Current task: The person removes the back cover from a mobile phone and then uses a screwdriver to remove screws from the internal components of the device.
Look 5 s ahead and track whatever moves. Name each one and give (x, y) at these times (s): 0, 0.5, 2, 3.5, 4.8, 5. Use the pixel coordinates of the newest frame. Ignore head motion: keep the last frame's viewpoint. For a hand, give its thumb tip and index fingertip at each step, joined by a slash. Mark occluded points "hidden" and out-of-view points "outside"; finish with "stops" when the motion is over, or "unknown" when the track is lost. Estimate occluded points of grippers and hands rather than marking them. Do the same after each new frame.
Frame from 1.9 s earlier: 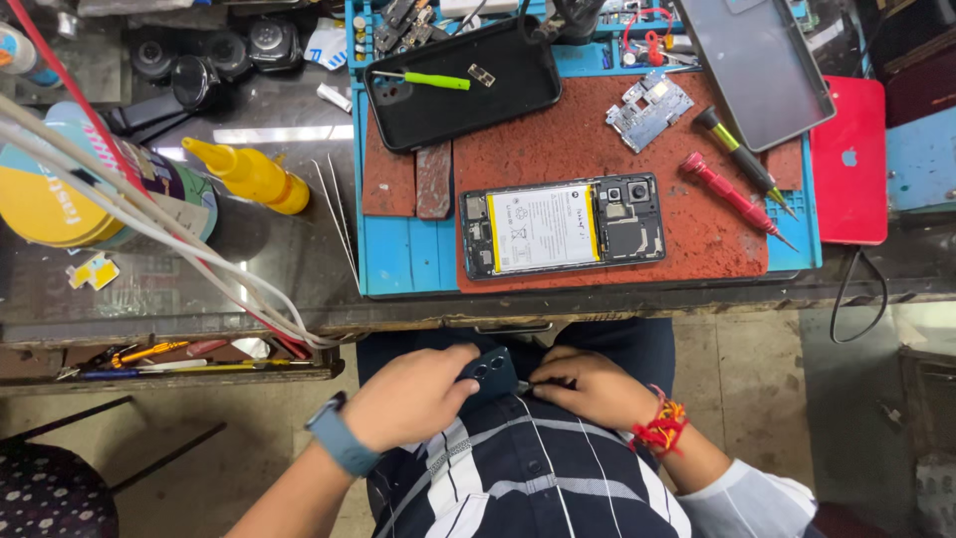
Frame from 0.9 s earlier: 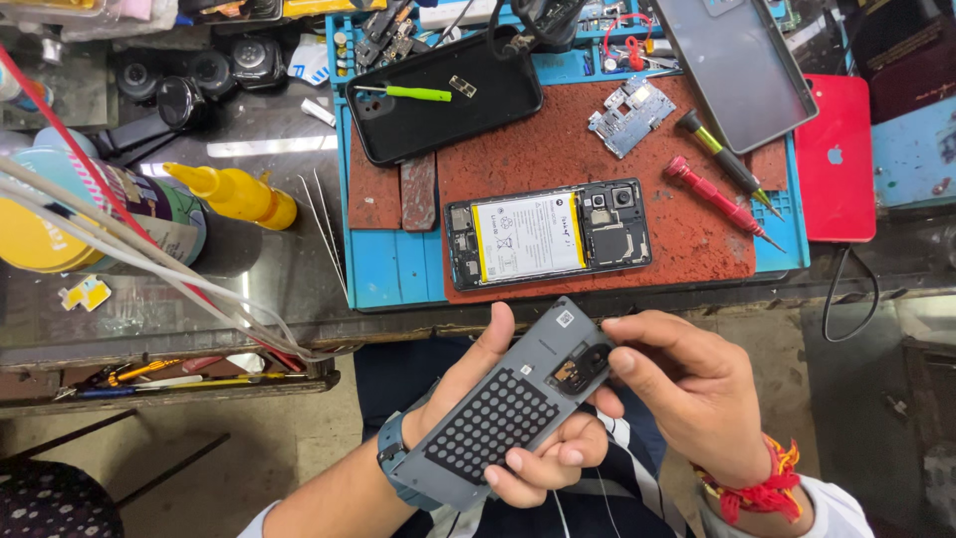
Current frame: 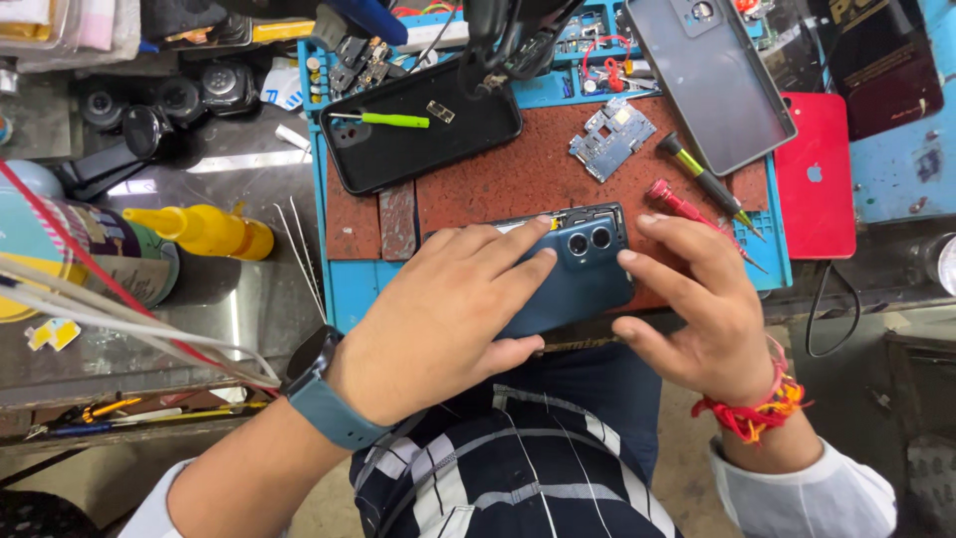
blue phone back cover with grey inside: (538, 281) (538, 262) (539, 263) (518, 316) (533, 331) (555, 390)
phone body with white battery: (530, 229) (538, 258) (538, 264) (517, 313) (531, 330) (535, 397)
left hand: (529, 355)/(550, 255) (531, 331)/(556, 236) (504, 330)/(510, 246) (491, 335)/(482, 310) (490, 356)/(459, 281) (527, 406)/(468, 334)
right hand: (612, 323)/(630, 258) (591, 313)/(604, 250) (591, 303)/(594, 256) (571, 325)/(587, 277) (593, 323)/(601, 293) (608, 345)/(613, 308)

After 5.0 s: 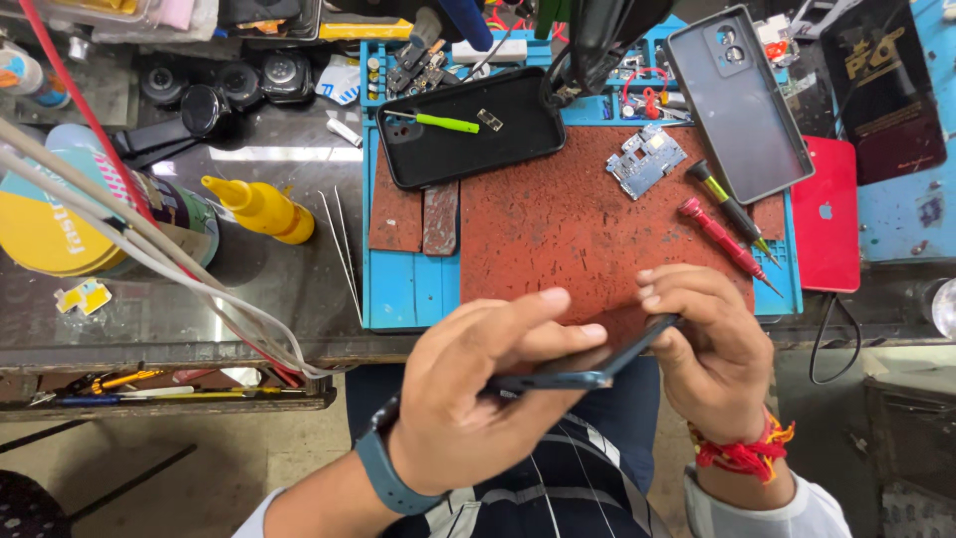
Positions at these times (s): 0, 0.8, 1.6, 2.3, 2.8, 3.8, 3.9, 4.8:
blue phone back cover with grey inside: (605, 366) (676, 465) (688, 413) (630, 309) (598, 305) (584, 283) (581, 283) (577, 289)
phone body with white battery: (590, 369) (676, 448) (658, 387) (627, 305) (598, 301) (584, 278) (581, 279) (577, 284)
left hand: (587, 374)/(553, 295) (684, 465)/(706, 416) (606, 389)/(664, 349) (596, 304)/(590, 306) (551, 316)/(544, 285) (549, 298)/(532, 280) (547, 299)/(531, 284) (529, 305)/(530, 292)
right hand: (647, 334)/(651, 302) (629, 369)/(607, 312) (637, 354)/(660, 298) (659, 321)/(679, 297) (654, 322)/(672, 295) (623, 307)/(628, 303) (621, 296)/(625, 291) (576, 312)/(566, 291)

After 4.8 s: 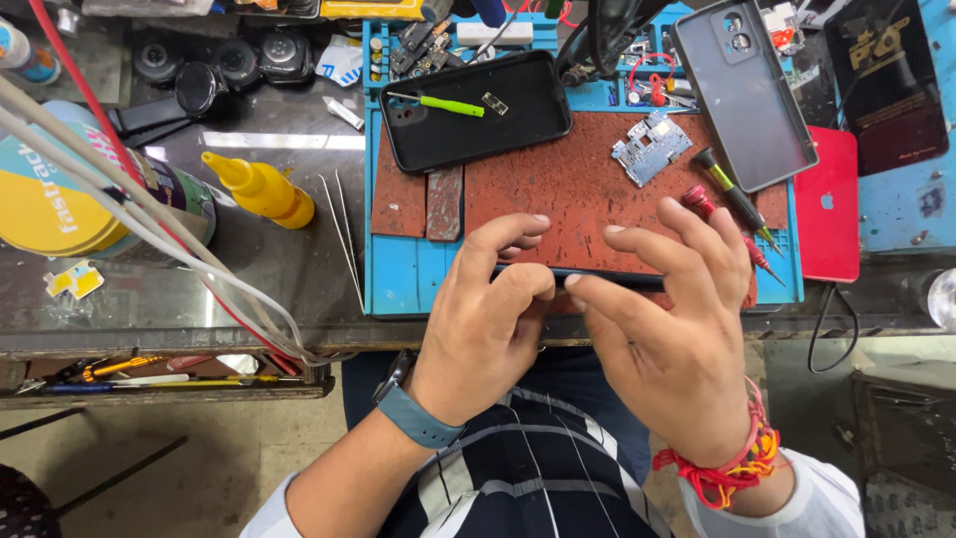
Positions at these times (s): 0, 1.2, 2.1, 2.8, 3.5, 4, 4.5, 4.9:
blue phone back cover with grey inside: (590, 281) (565, 299) (556, 301) (585, 303) (586, 299) (587, 298) (601, 300) (588, 299)
phone body with white battery: (590, 276) (577, 275) (556, 274) (591, 280) (592, 279) (594, 278) stops
right hand: (588, 304)/(579, 283) (578, 323)/(591, 302) (564, 325)/(576, 298) (601, 336)/(618, 314) (605, 328)/(613, 303) (606, 324)/(613, 295) (644, 330)/(642, 305) (610, 323)/(615, 301)

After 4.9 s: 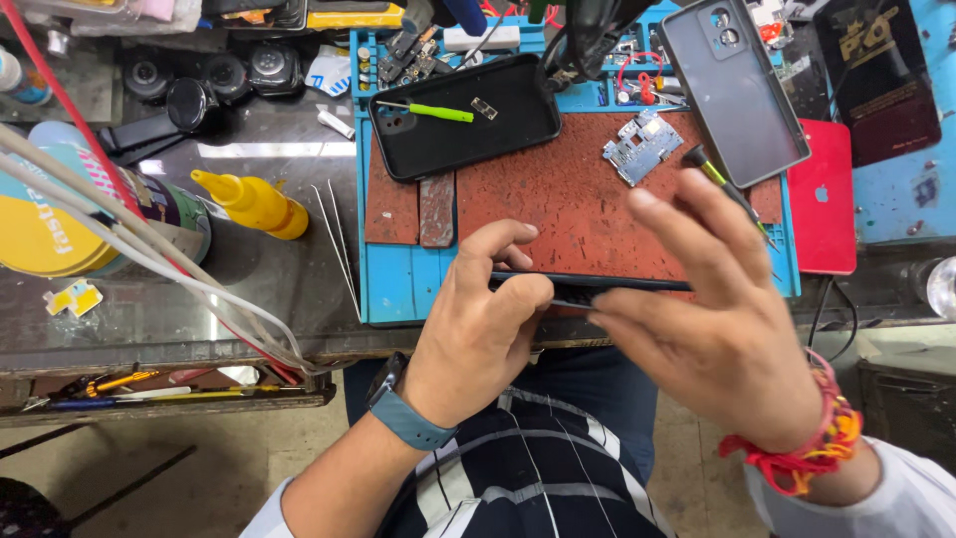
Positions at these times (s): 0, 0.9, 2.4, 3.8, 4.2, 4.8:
blue phone back cover with grey inside: (580, 299) (592, 273) (797, 155) (789, 159) stops
phone body with white battery: (592, 281) (599, 245) (569, 255) (587, 282) (594, 282) (596, 278)
black and green screwdriver: (713, 173) (713, 173) (713, 173) (700, 284) (696, 284) (690, 269)
left hand: (532, 309)/(540, 293) (560, 285)/(538, 212) (542, 318)/(504, 202) (591, 290)/(562, 234) (595, 284)/(576, 221) (590, 292)/(577, 243)
right hand: (603, 322)/(607, 301) (637, 295)/(643, 266) (757, 226)/(769, 198) (639, 276)/(663, 267) stops

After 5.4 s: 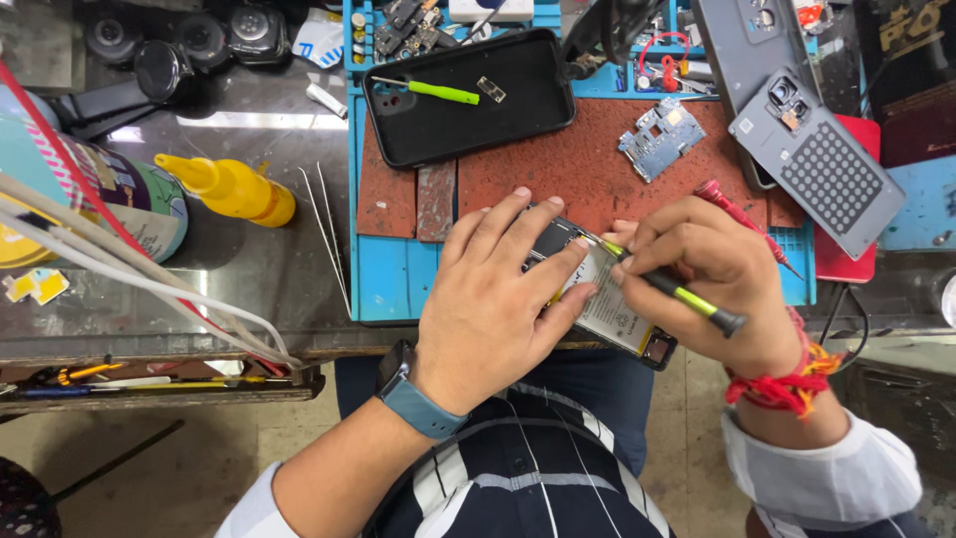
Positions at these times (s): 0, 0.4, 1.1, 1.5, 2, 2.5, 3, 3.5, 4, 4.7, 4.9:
black and green screwdriver: (666, 282) (668, 291) (671, 308) (671, 307) (697, 316) (672, 311) (665, 314) (756, 301) (639, 268) (768, 344) (752, 332)
right hand: (634, 288)/(643, 276) (625, 292)/(638, 277) (631, 300)/(642, 289) (626, 299)/(633, 288) (632, 300)/(643, 289) (630, 304)/(640, 290) (616, 305)/(628, 294) (706, 257)/(699, 260) (594, 242)/(595, 230) (711, 310)/(740, 309) (694, 312)/(720, 310)

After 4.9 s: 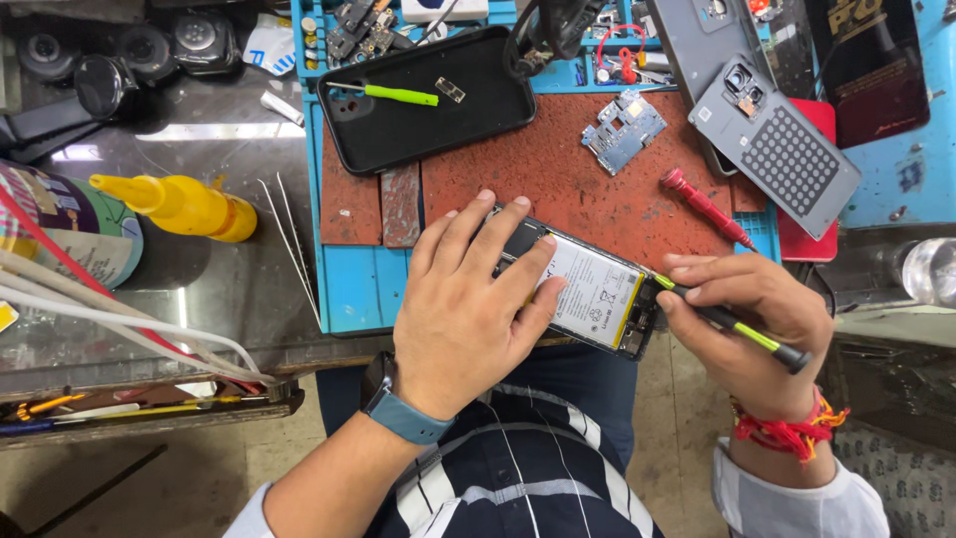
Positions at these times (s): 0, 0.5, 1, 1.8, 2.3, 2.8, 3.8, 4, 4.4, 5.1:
black and green screwdriver: (724, 318) (714, 312) (699, 298) (708, 311) (681, 302) (696, 307) (684, 304) (691, 306) (694, 317) (748, 290)
right hand: (669, 302)/(693, 299) (650, 298)/(672, 289) (650, 300)/(664, 284) (645, 300)/(658, 282) (638, 302)/(649, 286) (651, 309)/(660, 291) (631, 300)/(644, 283) (639, 299)/(645, 281) (639, 307)/(652, 291) (687, 265)/(682, 267)

